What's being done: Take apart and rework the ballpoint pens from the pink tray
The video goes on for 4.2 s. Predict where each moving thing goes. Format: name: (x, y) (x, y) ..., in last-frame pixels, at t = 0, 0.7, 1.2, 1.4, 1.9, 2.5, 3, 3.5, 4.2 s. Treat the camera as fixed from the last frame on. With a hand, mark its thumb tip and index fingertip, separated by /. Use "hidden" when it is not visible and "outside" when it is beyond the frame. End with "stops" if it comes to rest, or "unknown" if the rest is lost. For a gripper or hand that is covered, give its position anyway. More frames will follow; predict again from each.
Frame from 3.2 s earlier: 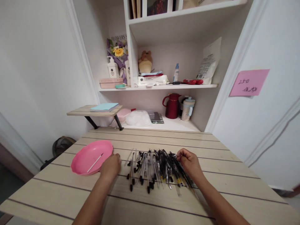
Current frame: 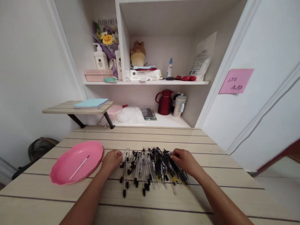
clear pen barrel: (123, 159) (121, 154) (120, 152) (117, 150) (117, 150) (121, 150) (121, 150) (120, 149) (123, 150)
black pen grip: hidden hidden hidden hidden (129, 152) (132, 152) (134, 154) stops
left hand: (120, 158)/(122, 157) (122, 151)/(122, 152) (121, 150)/(120, 149) (119, 149)/(120, 146) (119, 148)/(119, 146) (122, 149)/(121, 148) stops
right hand: (173, 157)/(173, 160) (134, 159)/(133, 159) (129, 162)/(129, 161) (130, 157)/(129, 159) (132, 155)/(130, 158) (132, 156)/(130, 156) (134, 156)/(134, 155) (136, 156)/(134, 155) (135, 157)/(133, 152)

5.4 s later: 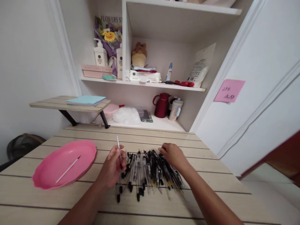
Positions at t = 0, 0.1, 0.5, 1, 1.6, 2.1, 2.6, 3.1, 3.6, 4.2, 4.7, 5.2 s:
clear pen barrel: (120, 150) (121, 150) (129, 153) (140, 159) (139, 159) (140, 163) (137, 163) (129, 159) (121, 155) (109, 152) stops
black ink refill: hidden hidden hidden (163, 140) (161, 142) (156, 146) (141, 155) (133, 150) (123, 145) (111, 142) stops
left hand: (122, 151)/(122, 148) (123, 151)/(125, 150) (130, 157)/(133, 155) (137, 164)/(141, 166) (139, 164)/(141, 165) (139, 166)/(142, 167) (136, 164)/(142, 167) (130, 160)/(134, 158) (122, 155)/(125, 148) (110, 150)/(113, 143) stops
right hand: (159, 149)/(162, 154) (165, 152)/(169, 158) (166, 154)/(169, 159) (176, 130)/(174, 133) (175, 134)/(172, 136) (169, 134)/(167, 137) (149, 144)/(146, 149) (148, 144)/(146, 145) (149, 165)/(151, 166) (131, 160)/(131, 161) (129, 150)/(129, 149) (121, 154)/(119, 154)

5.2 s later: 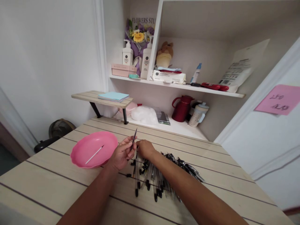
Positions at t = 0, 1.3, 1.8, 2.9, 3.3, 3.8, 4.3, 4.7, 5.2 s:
clear pen barrel: (132, 144) (133, 145) (134, 147) (141, 149) (141, 149) (141, 151) (141, 152) (130, 146) (133, 146)
black pen grip: hidden hidden hidden (154, 136) (149, 138) (145, 144) (145, 144) (132, 135) (137, 139)
black ink refill: (135, 136) (136, 137) (137, 138) (146, 143) (145, 144) hidden hidden hidden hidden
left hand: (133, 143)/(136, 138) (134, 145)/(137, 140) (135, 145)/(138, 140) (141, 150)/(144, 147) (141, 150)/(144, 148) (143, 150)/(143, 148) (143, 150)/(142, 148) (131, 139)/(134, 136) (135, 142)/(139, 145)
right hand: (140, 149)/(137, 149) (143, 151)/(142, 151) (172, 146)/(171, 148) (154, 138)/(154, 133) (151, 138)/(150, 135) (147, 142)/(147, 144) (144, 145)/(147, 151) (142, 147)/(142, 148) (144, 141)/(144, 142)

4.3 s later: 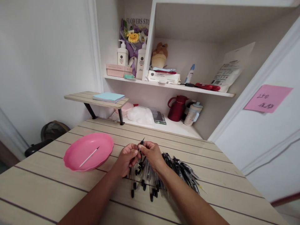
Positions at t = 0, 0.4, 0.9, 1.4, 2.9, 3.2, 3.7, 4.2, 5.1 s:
clear pen barrel: (137, 153) (125, 147) (129, 147) (136, 151) (139, 153) (139, 153) (140, 154) (141, 156) (133, 151)
black pen grip: (141, 144) (127, 136) (132, 140) (141, 146) (144, 148) (143, 148) (144, 149) (145, 152) (136, 140)
small metal pen tip: hidden hidden (140, 141) (146, 142) (147, 145) (146, 145) (146, 146) (143, 141) (138, 134)
left hand: (139, 150)/(138, 149) (126, 140)/(130, 137) (130, 143)/(135, 146) (139, 149)/(140, 155) (142, 152)/(143, 158) (142, 151)/(142, 158) (142, 151)/(142, 162) (144, 153)/(143, 164) (134, 150)/(138, 144)
right hand: (139, 146)/(142, 152) (138, 148)/(138, 149) (140, 141)/(139, 142) (147, 142)/(144, 141) (146, 146)/(147, 147) (147, 146)/(147, 146) (146, 147)/(145, 143) (148, 149)/(148, 148) (165, 153)/(163, 153)

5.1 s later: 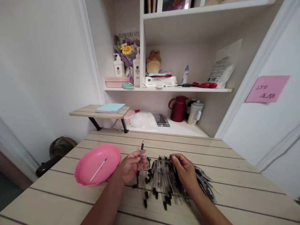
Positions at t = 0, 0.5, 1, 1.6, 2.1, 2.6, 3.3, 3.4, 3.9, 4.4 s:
clear pen barrel: (140, 159) (136, 157) (135, 156) (136, 156) (151, 164) (152, 164) (154, 166) (154, 166) (121, 146) hidden
black pen grip: (142, 148) (139, 145) (137, 145) (137, 146) (156, 157) (157, 157) hidden hidden hidden hidden
small metal pen tip: (143, 142) (139, 140) (137, 141) (138, 141) (159, 152) hidden hidden hidden hidden hidden
black pen cap: hidden hidden hidden hidden (166, 144) (163, 147) (160, 150) (160, 150) (128, 139) hidden
left hand: (141, 158)/(144, 152) (140, 157)/(139, 151) (139, 153)/(138, 150) (139, 153)/(138, 150) (156, 165)/(154, 164) (155, 166)/(155, 164) (157, 165)/(157, 170) (157, 165)/(157, 168) (123, 151)/(122, 149) unknown
right hand: (172, 157)/(170, 158) (172, 157)/(170, 156) (149, 160)/(148, 154) (148, 161)/(147, 155) (166, 147)/(166, 143) (163, 149)/(163, 146) (160, 153)/(159, 151) (159, 153)/(159, 151) (171, 160)/(168, 160) (180, 165)/(177, 166)

